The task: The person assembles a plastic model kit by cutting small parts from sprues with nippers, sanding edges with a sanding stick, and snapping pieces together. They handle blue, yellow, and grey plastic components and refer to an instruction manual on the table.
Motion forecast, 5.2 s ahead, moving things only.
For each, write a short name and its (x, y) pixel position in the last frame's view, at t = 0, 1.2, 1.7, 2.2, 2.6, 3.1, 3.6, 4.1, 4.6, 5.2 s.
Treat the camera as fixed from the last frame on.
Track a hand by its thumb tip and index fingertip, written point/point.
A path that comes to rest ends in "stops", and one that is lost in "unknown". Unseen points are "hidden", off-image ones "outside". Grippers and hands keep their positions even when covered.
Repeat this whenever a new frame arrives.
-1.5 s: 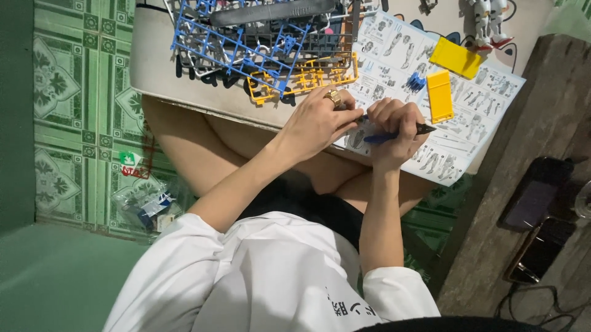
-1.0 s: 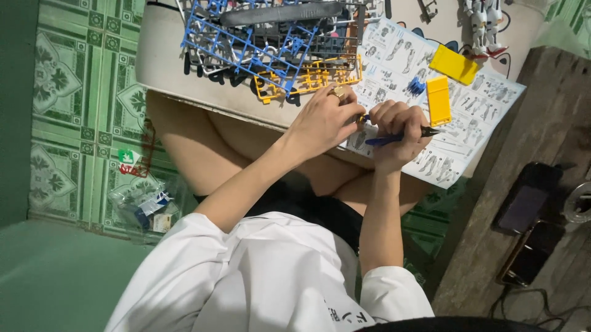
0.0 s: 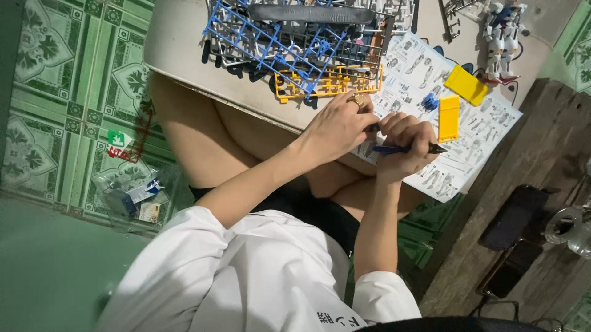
blue-handled nippers: (427, 148) (434, 134) (444, 143) (441, 142) (434, 139) (432, 137) (432, 136) (448, 149) (445, 154) (440, 155)
small yellow and grey model part: (373, 128) (377, 127) (380, 128) (379, 128) (380, 126) (378, 126) (377, 126) (381, 128) (385, 133) (385, 132)
left hand: (365, 129)/(374, 122) (369, 131)/(375, 121) (372, 134)/(376, 122) (371, 134)/(376, 122) (367, 134)/(374, 123) (367, 130)/(376, 121) (369, 130)/(375, 121) (376, 132)/(377, 122) (382, 131)/(384, 125) (383, 129)/(385, 123)
right hand: (432, 132)/(405, 145) (424, 115)/(412, 128) (448, 126)/(417, 132) (444, 128)/(410, 133) (438, 123)/(404, 135) (436, 120)/(402, 136) (438, 117)/(404, 133) (454, 133)/(421, 145) (449, 139)/(418, 148) (445, 139)/(413, 150)

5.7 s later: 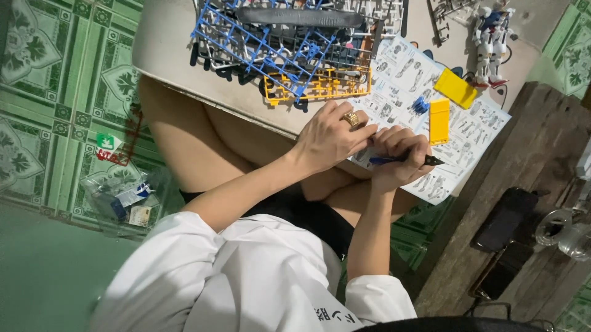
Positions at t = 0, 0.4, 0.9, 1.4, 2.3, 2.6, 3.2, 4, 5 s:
blue-handled nippers: (423, 160) (441, 161) (438, 155) (429, 154) (497, 132) stops
small yellow and grey model part: (370, 140) (378, 140) (375, 137) hidden hidden (331, 150) (338, 147) (374, 123) (395, 149)
small blue model part: (420, 105) (420, 105) (420, 105) (420, 105) (420, 105) (420, 105) (420, 105) (398, 123) (415, 160)
left hand: (370, 132)/(372, 128) (373, 135)/(373, 128) (373, 135)/(374, 127) (373, 137)/(374, 128) (334, 164)/(342, 154) (331, 163)/(336, 145) (338, 161)/(341, 139) (372, 134)/(382, 114) (390, 164)/(404, 135)
right hand: (426, 144)/(399, 155) (442, 143)/(411, 153) (441, 139)/(411, 149) (426, 135)/(396, 149) (416, 106)/(433, 88) (413, 121)/(415, 96) (428, 128)/(422, 100) (388, 125)/(409, 120) (413, 170)/(407, 148)

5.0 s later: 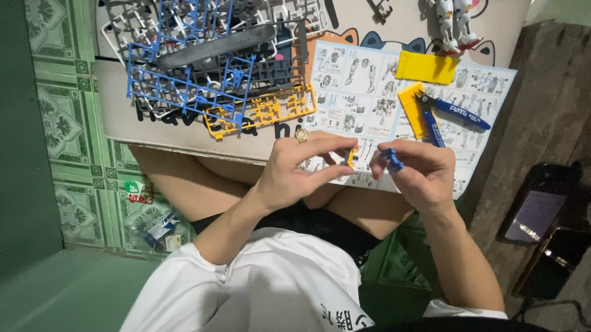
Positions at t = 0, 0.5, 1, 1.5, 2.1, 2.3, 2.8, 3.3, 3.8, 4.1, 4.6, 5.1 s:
small yellow and grey model part: (351, 157) (364, 183) (362, 188) (358, 192) (355, 203) (358, 204) (364, 200) (361, 201) hidden hidden hidden hidden
small blue model part: (392, 160) (386, 172) (375, 180) (371, 185) (363, 200) (369, 197) (380, 187) (378, 186) (364, 196) (355, 185) (366, 198) (368, 200)
left hand: (350, 173)/(356, 141) (365, 198)/(369, 167) (361, 199)/(366, 172) (356, 196)/(364, 175) (351, 209)/(361, 184) (356, 214)/(359, 191) (367, 209)/(362, 184) (366, 209)/(365, 186) (361, 213)/(358, 189) (347, 207)/(349, 189) (358, 201)/(361, 192) (357, 201)/(363, 188)
right hand: (393, 170)/(383, 146) (393, 179)/(381, 152) (384, 182)/(375, 157) (381, 186)/(375, 161) (363, 196)/(363, 171) (376, 197)/(371, 172) (388, 191)/(377, 165) (386, 193)/(379, 166) (383, 185)/(375, 170) (373, 180)/(369, 159) (370, 187)/(367, 169) (379, 185)/(373, 172)

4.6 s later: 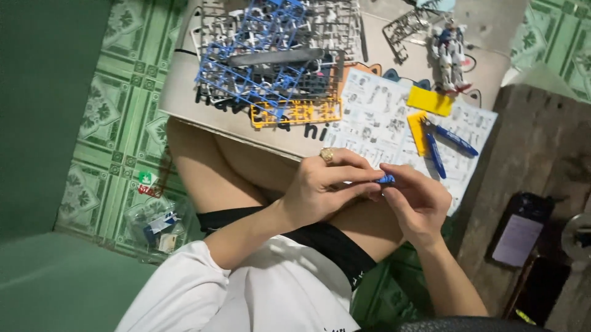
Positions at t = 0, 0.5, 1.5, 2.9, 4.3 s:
small blue model part: (385, 179) (386, 180) (358, 183) (361, 190) (365, 196)
left hand: (376, 187)/(380, 177) (376, 186)/(383, 172) (350, 185)/(359, 177) (354, 191)/(363, 181) (356, 195)/(359, 189)
right hand: (383, 187)/(382, 173) (391, 186)/(386, 176) (363, 191)/(357, 182) (373, 185)/(364, 197) (369, 201)/(365, 189)

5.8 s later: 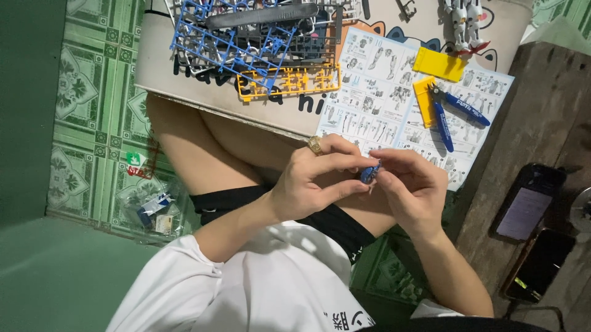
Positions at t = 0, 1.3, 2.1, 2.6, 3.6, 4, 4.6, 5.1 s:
small yellow and grey model part: hidden (379, 172) (386, 171) (385, 176) (387, 181) (381, 191) (382, 192) (376, 195)
small blue model part: (368, 174) (365, 174) (371, 177) (368, 181) (369, 183) (370, 187) stops
left hand: (366, 189)/(372, 163) (361, 190)/(367, 166) (369, 186)/(369, 171) (364, 194)/(371, 173) (369, 201)/(372, 173) (373, 204)/(370, 176) stops
right hand: (378, 173)/(376, 157) (387, 176)/(378, 164) (398, 171)/(384, 174) (396, 178)/(385, 177) (395, 185)/(390, 175) (386, 193)/(385, 186) (385, 194)/(388, 191) (381, 193)/(380, 194)

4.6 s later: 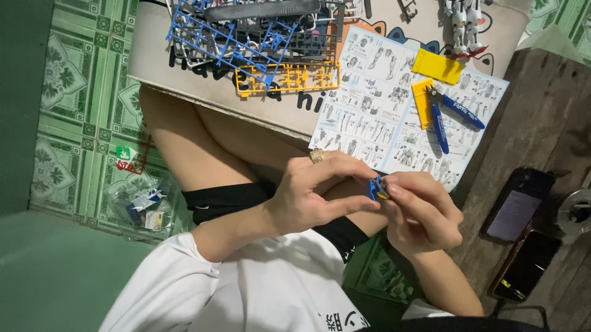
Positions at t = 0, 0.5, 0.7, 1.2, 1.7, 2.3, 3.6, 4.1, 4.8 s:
small yellow and grey model part: (382, 192) (377, 194) (377, 194) (375, 194) hidden hidden hidden (374, 180) hidden
small blue model part: (374, 188) (374, 188) (372, 187) (372, 190) (361, 188) (359, 193) (369, 178) (374, 182) (369, 202)
left hand: (376, 205)/(372, 177) (376, 206)/(376, 178) (373, 205)/(375, 176) (374, 207)/(375, 179) (361, 206)/(363, 179) (368, 204)/(362, 188) (365, 178)/(366, 171) (365, 181)/(368, 175) (368, 210)/(371, 192)
right hand: (386, 194)/(388, 190) (382, 192)/(382, 193) (381, 190)/(381, 192) (375, 186)/(377, 194) (366, 190)/(361, 194) (364, 192)/(364, 187) (373, 184)/(380, 170) (371, 190)/(377, 172) (380, 199)/(381, 198)

